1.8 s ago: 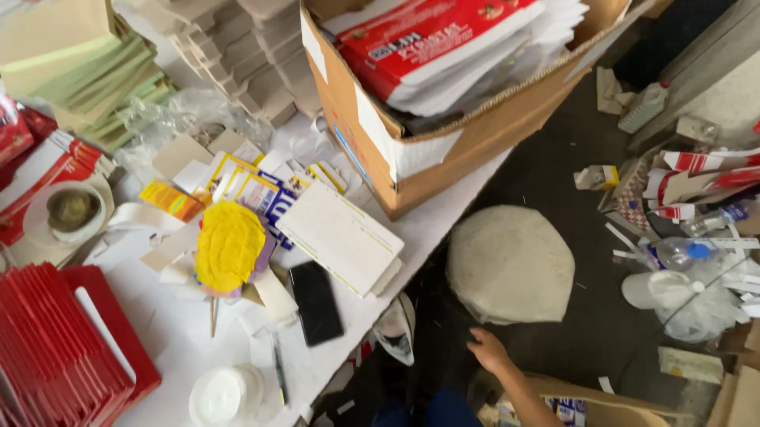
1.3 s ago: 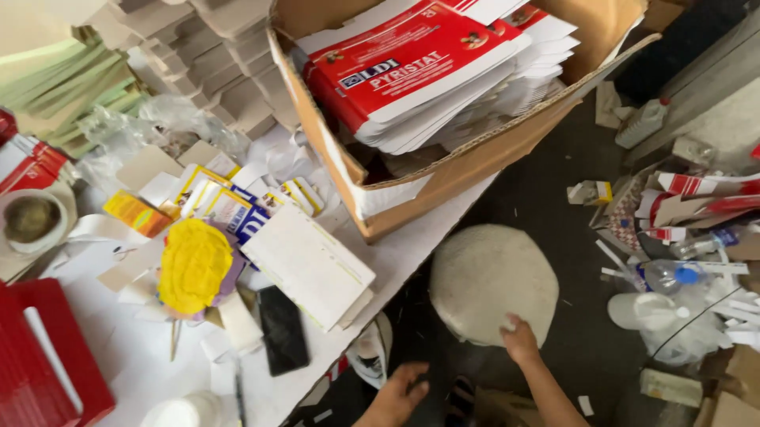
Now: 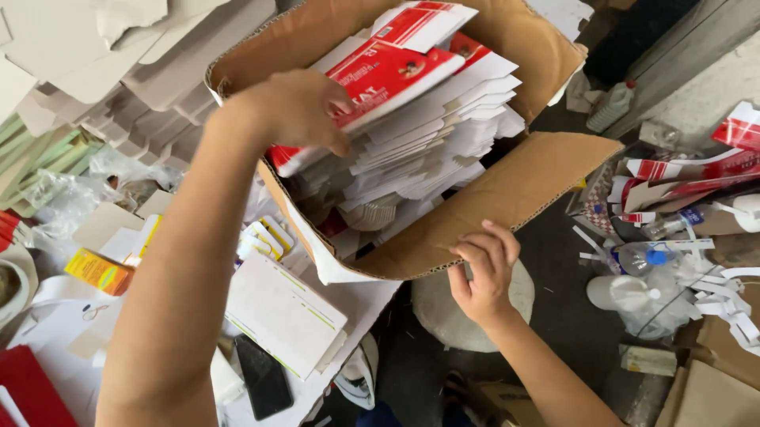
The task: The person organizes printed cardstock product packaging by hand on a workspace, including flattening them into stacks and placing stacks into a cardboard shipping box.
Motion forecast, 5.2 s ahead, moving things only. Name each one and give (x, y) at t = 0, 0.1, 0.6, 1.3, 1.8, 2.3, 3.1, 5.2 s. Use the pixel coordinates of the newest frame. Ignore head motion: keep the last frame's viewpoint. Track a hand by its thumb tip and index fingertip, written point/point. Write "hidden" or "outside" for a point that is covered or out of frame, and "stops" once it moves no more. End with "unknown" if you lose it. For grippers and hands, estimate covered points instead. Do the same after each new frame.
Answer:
round stool with white cushion: (457, 311) (457, 311) (457, 311) (527, 292) (518, 383) (527, 402) outside hidden
large OFFSET INK cardboard box: (404, 142) (410, 142) (421, 180) (421, 180) (421, 180) (421, 180) (421, 180) hidden
left hand: (344, 158)/(348, 109) (350, 156)/(352, 110) (514, 306)/(508, 294) (487, 300)/(443, 298) (474, 405)/(437, 414) outside outside unknown
right hand: (455, 254)/(455, 246) (459, 252)/(458, 246) (537, 250)/(552, 224) (565, 266)/(580, 266) (498, 327)/(497, 304) (463, 363)/(459, 352) (448, 391)/(448, 348) outside

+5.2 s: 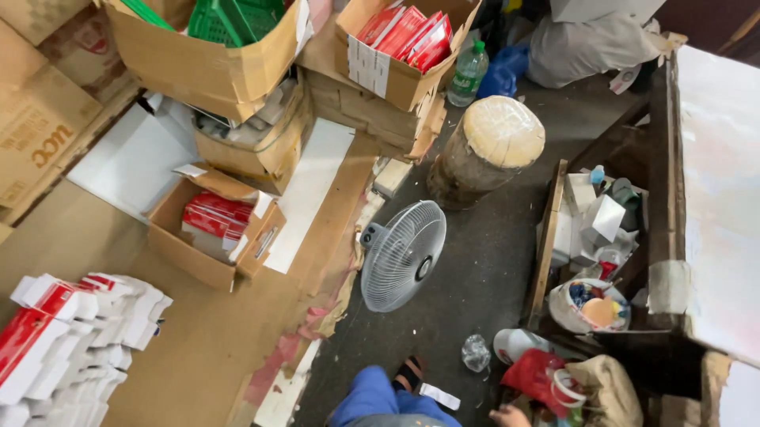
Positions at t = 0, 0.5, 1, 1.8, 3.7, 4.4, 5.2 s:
open cardboard box of red cartons with white-edged flap: (406, 45) (406, 45) (406, 45) (347, 63) (319, 209) (329, 304) outside
right hand: (486, 399)/(494, 394) (501, 283)/(502, 275) unknown

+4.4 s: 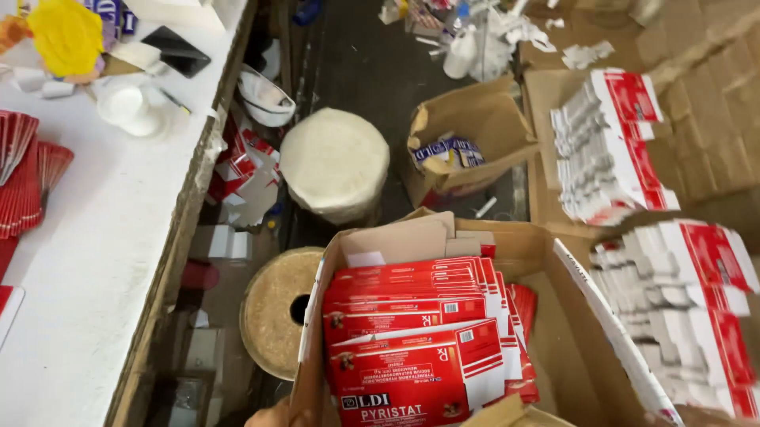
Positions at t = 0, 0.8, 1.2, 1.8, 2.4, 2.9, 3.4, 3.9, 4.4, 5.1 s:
open cardboard box of red cartons with white-edged flap: (475, 338) (417, 85) (373, 40) (380, 41) (385, 39) (368, 84) (374, 91) (365, 99) (365, 78) (365, 78)
stack of flat red Pyristat cartons: (12, 154) (12, 154) (12, 154) (12, 154) (12, 154) (12, 154) (12, 154) (12, 154) (12, 154) outside
left hand: (302, 402)/(298, 383) (354, 246)/(351, 251) (342, 156)/(344, 168) (400, 194)/(381, 197) (308, 159)/(307, 168) (201, 230)/(194, 218) (153, 296)/(150, 290) (158, 285)/(157, 281) (72, 225)/(62, 224) (21, 141)/(30, 162)

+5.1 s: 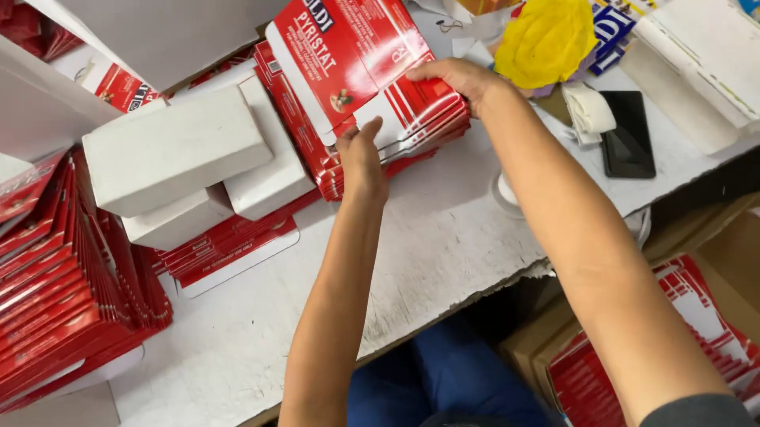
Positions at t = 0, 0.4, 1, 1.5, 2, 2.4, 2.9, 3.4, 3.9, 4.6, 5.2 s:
stack of flat red Pyristat cartons: (362, 71) (375, 60) (757, 270) (689, 406) (723, 426) outside outside stops
stack of flat red Pyristat cartons: (315, 136) (315, 136) (315, 136) (315, 136) (315, 136) (315, 136) (315, 136) (330, 96) (378, 131) (717, 391) (681, 400)
left hand: (377, 122)/(361, 127) (391, 131)/(385, 116) (609, 342)/(602, 320) (583, 388)/(590, 348) (587, 390)/(597, 357) (580, 412)/(592, 381) (378, 260)/(359, 230) (341, 188)/(311, 166) (313, 184)/(297, 167) (642, 403)/(618, 327) (566, 356)/(579, 304)
right hand: (412, 77)/(403, 82) (438, 82)/(425, 85) outside outside outside outside/(596, 393) (503, 198)/(515, 157) (372, 81)/(372, 82) (446, 127)/(437, 103) outside (667, 385)/(706, 361)

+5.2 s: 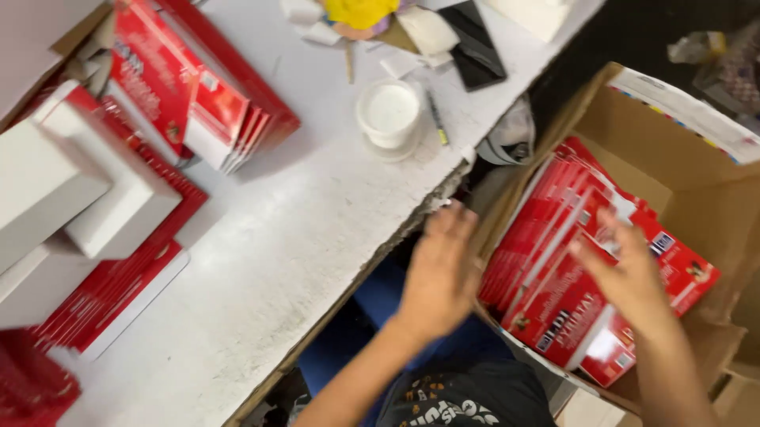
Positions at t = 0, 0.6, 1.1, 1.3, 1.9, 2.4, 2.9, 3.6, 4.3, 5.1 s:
open cardboard box of red cartons with white-edged flap: (617, 243) (617, 243) (617, 243) (617, 243) (617, 243) (617, 243) (617, 243) (612, 217) (604, 221) (621, 216)
stack of flat red Pyristat cartons: (196, 83) (177, 82) (203, 108) (181, 99) outside (639, 290) (635, 268) (585, 248) stops
left hand: (472, 266)/(465, 214) (222, 167)/(213, 173) (242, 184)/(232, 183) (252, 201)/(218, 191) (580, 286)/(591, 264) (524, 309)/(540, 278) (544, 316)/(549, 276) (471, 259)/(476, 242) (444, 227)/(446, 216) (519, 274)/(492, 269)
right hand: (570, 251)/(595, 215) (210, 91)/(256, 75) (245, 134)/(245, 130) (272, 148)/(275, 116) (701, 345)/(698, 308) (635, 349)/(642, 339) (640, 283)/(685, 276) (687, 273)/(688, 261) (630, 322)/(631, 317) (706, 302)/(708, 288)

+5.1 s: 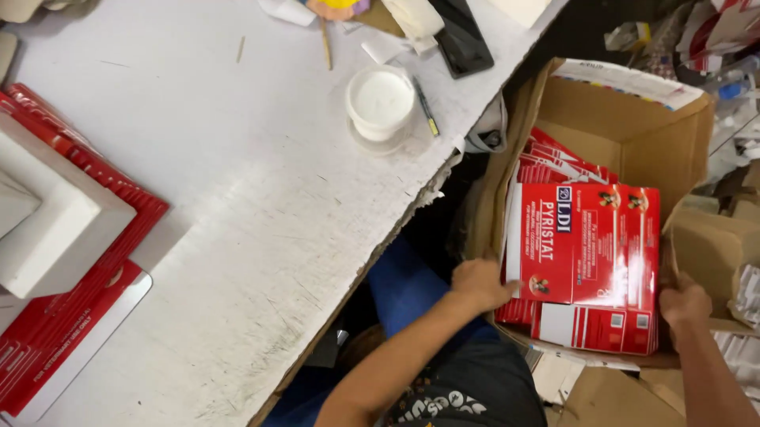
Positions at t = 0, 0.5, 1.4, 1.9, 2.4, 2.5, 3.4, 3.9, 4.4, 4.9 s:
open cardboard box of red cartons with white-edged flap: (600, 213) (609, 228) (414, 354) (414, 354) (414, 354) (414, 354) hidden hidden hidden hidden
stack of flat red Pyristat cartons: hidden hidden outside outside outside outside outside (71, 343) (183, 295) (150, 300)
left hand: (512, 276)/(484, 272) (480, 228)/(478, 221) outside outside outside outside outside (112, 426)/(74, 356) (173, 339)/(150, 326) (214, 390)/(177, 352)
right hand: (671, 291)/(671, 277) (645, 334)/(643, 309) outside outside outside outside outside (221, 213)/(222, 160) (335, 157)/(310, 122) (324, 209)/(250, 139)

